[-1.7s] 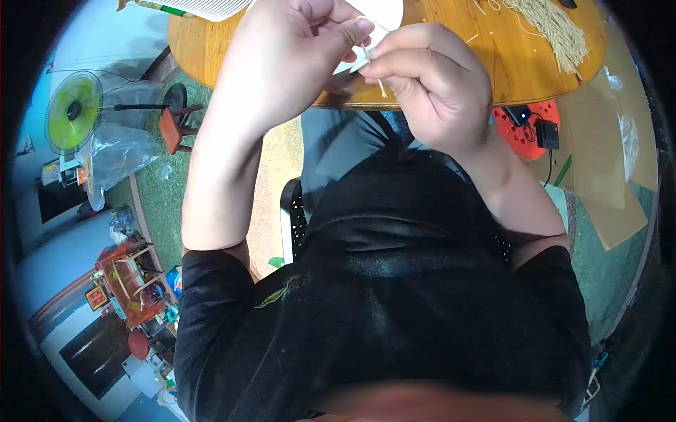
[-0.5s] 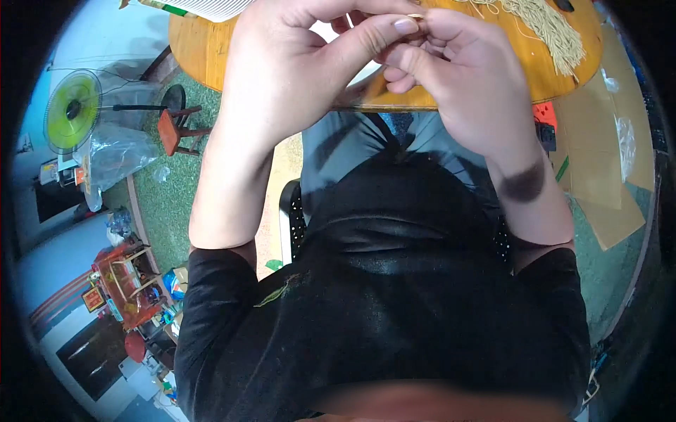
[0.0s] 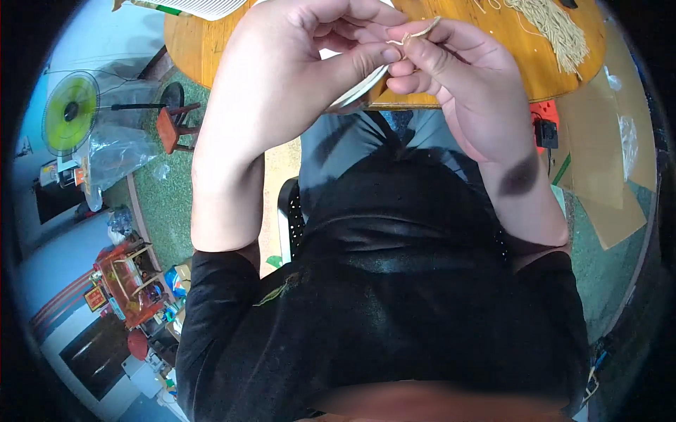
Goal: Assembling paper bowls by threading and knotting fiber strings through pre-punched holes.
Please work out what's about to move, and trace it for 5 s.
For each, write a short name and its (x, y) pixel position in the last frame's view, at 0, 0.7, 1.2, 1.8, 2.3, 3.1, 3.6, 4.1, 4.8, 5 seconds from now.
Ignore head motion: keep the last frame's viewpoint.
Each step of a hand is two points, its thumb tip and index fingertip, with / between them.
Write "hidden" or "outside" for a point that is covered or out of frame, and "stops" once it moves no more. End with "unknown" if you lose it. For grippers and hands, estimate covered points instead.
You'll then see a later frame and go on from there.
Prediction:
orange paper bowl with white interior: (338, 55) (339, 64) (324, 58) (313, 56) (306, 53) (329, 22) (330, 7) (306, 20) (270, 2) (293, 5)
beige fiber string: (416, 35) (422, 37) (426, 46) (450, 71) (458, 88) (458, 101) (394, 83) (391, 38) (411, 22) (503, 4)
left hand: (388, 53)/(395, 21) (388, 53)/(384, 21) (410, 72)/(409, 45) (392, 48)/(399, 45) (371, 42)/(366, 41) (378, 104)/(396, 80) (344, 88)/(356, 71) (280, 82)/(275, 79) (333, 63)/(303, 28) (294, 58)/(294, 36)
right hand: (424, 43)/(398, 37) (423, 49)/(399, 38) (410, 62)/(402, 47) (401, 64)/(408, 57) (417, 78)/(428, 74) (411, 115)/(418, 109) (426, 84)/(439, 30) (493, 29)/(492, 22) (478, 25)/(472, 28) (548, 9)/outside

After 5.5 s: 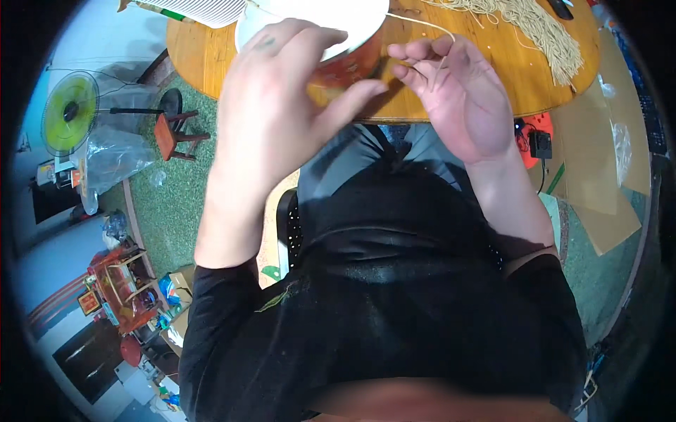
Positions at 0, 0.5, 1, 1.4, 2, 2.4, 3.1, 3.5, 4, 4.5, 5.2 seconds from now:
orange paper bowl with white interior: (322, 30) (337, 53) (333, 49) (329, 43) (326, 30) (337, 37) (350, 39) (349, 38) (334, 31) stops
beige fiber string: (435, 26) (398, 26) (384, 49) (381, 53) (385, 62) (372, 53) (394, 37) (411, 36) (432, 52) (425, 40) (408, 61)
left hand: (350, 82)/(340, 39) (335, 66)/(331, 42) (335, 79)/(334, 51) (332, 83)/(343, 58) (341, 84)/(345, 62) (338, 65)/(343, 46) (365, 55)/(362, 33) (368, 68)/(360, 26) (407, 113)/(397, 94) (411, 93)/(407, 91) (385, 98)/(390, 87)
right hand: (461, 51)/(436, 46) (423, 57)/(401, 47) (395, 77)/(385, 70) (387, 86)/(379, 77) (385, 85)/(381, 82) (391, 74)/(391, 76) (412, 61)/(399, 59) (426, 47)/(405, 51) (448, 45)/(426, 40) (438, 53)/(414, 44) (422, 84)/(430, 50)

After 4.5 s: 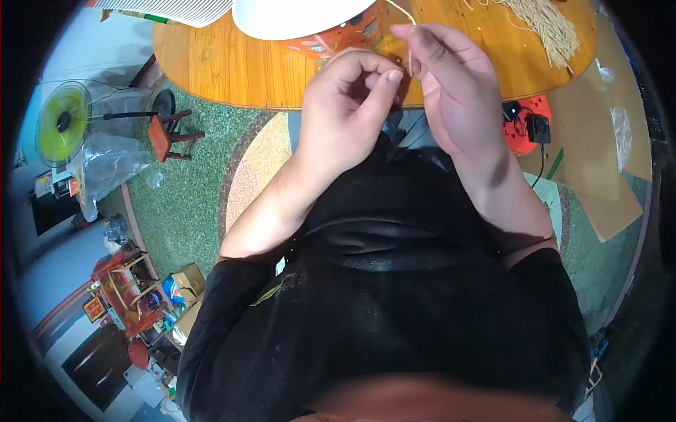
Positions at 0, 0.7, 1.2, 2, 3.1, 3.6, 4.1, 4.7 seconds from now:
orange paper bowl with white interior: (315, 18) (315, 18) (315, 18) (325, 28) (315, 30) (336, 28) (324, 30) (325, 33)
beige fiber string: (411, 21) (394, 44) (382, 42) (373, 29) (375, 41) (400, 49) (390, 50) (391, 50)
left hand: (399, 78)/(396, 75) (373, 83)/(377, 71) (348, 90)/(358, 77) (339, 46)/(346, 23) (352, 56)/(365, 32) (366, 35)/(374, 10) (327, 21)/(336, 11) (343, 20)/(349, 19)
right hand: (424, 34)/(399, 26) (410, 67)/(417, 31) (379, 90)/(380, 84) (370, 45)/(380, 43) (384, 65)/(382, 59) (376, 53)/(380, 48) (363, 44)/(374, 40) (374, 42)/(385, 35)

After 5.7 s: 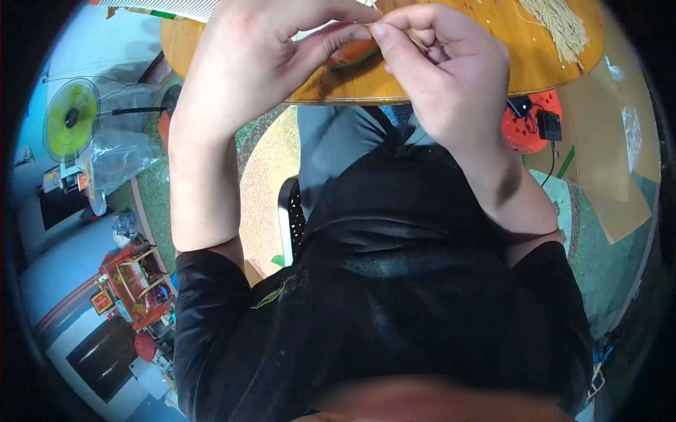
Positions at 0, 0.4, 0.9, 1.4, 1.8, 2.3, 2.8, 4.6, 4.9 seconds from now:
orange paper bowl with white interior: (330, 27) (336, 24) (332, 20) (330, 24) (330, 26) (334, 20) (333, 15) stops
beige fiber string: (407, 38) (404, 36) (403, 36) (397, 37) (395, 37) (380, 9) (390, 17) (396, 13) (395, 9)
left hand: (379, 45)/(378, 16) (357, 35)/(365, 19) (342, 5)/outside (338, 9)/(347, 2) (354, 19)/(369, 7) (361, 8)/outside outside (404, 13)/outside (404, 18)/outside
right hand: (392, 35)/(399, 43) (386, 42)/(389, 42) (379, 33)/(383, 30) (368, 29)/(378, 26) (365, 30)/(374, 27) (383, 13)/(389, 13) outside (414, 0)/(444, 1) (408, 8)/(438, 4)

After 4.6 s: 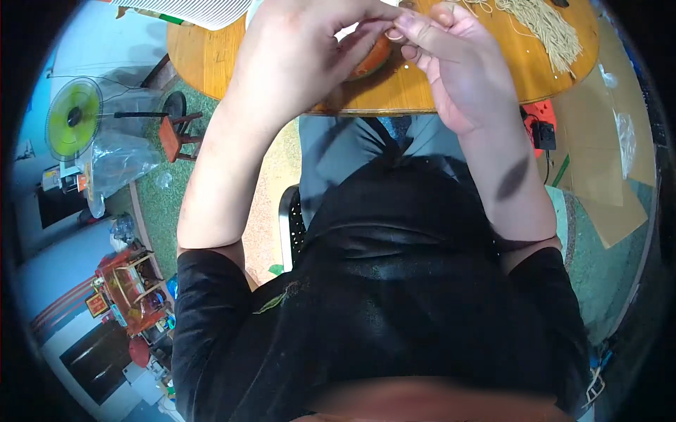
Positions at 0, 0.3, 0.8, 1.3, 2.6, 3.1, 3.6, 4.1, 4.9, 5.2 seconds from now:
orange paper bowl with white interior: (338, 34) (340, 35) (348, 34) (350, 36) (351, 31) (352, 34) (350, 32) (351, 35) (346, 45) (346, 40)
beige fiber string: (394, 32) (393, 28) (394, 19) (385, 18) (372, 38) (370, 25) (374, 19) (383, 23) (385, 28) (392, 17)
left hand: (402, 32)/(407, 15) (402, 37)/(396, 19) (385, 11)/(384, 20) (383, 14)/(385, 21) (365, 1)/outside (357, 4)/outside outside outside outside outside
right hand: (411, 18)/(439, 18) (405, 26)/(433, 21) (407, 9)/(426, 13) (401, 23)/(410, 21) (382, 42)/(388, 28) (390, 41)/(378, 38) (391, 25)/(385, 23) (393, 25)/(390, 30) (398, 36)/(397, 41) (403, 20)/(401, 22)

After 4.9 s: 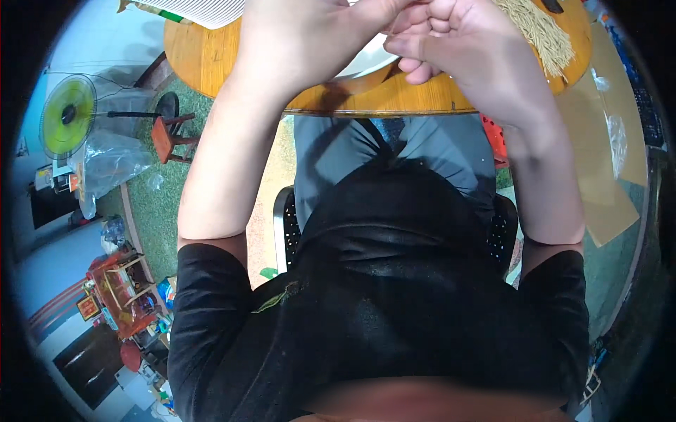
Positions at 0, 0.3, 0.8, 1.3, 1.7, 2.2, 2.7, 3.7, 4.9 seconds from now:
orange paper bowl with white interior: (351, 44) (351, 40) (346, 46) (350, 53) (354, 53) (353, 59) (350, 60) (340, 51) (341, 48)
beige fiber string: (389, 30) (396, 19) (387, 24) (426, 23) (439, 26) (438, 34) (437, 33) (421, 49) (409, 75)
left hand: outside outside outside (391, 30)/(405, 4) (404, 56)/(423, 25) (426, 57)/(431, 32) (421, 52)/(430, 28) (417, 33)/(428, 32) (410, 47)/(412, 51)
right hand: (400, 38)/(398, 42) (405, 23)/(403, 25) (391, 33)/(390, 39) (411, 38)/(401, 44) (434, 41)/(412, 41) (440, 48)/(419, 42) (439, 47)/(418, 41) (416, 61)/(424, 54) (414, 90)/(432, 91)

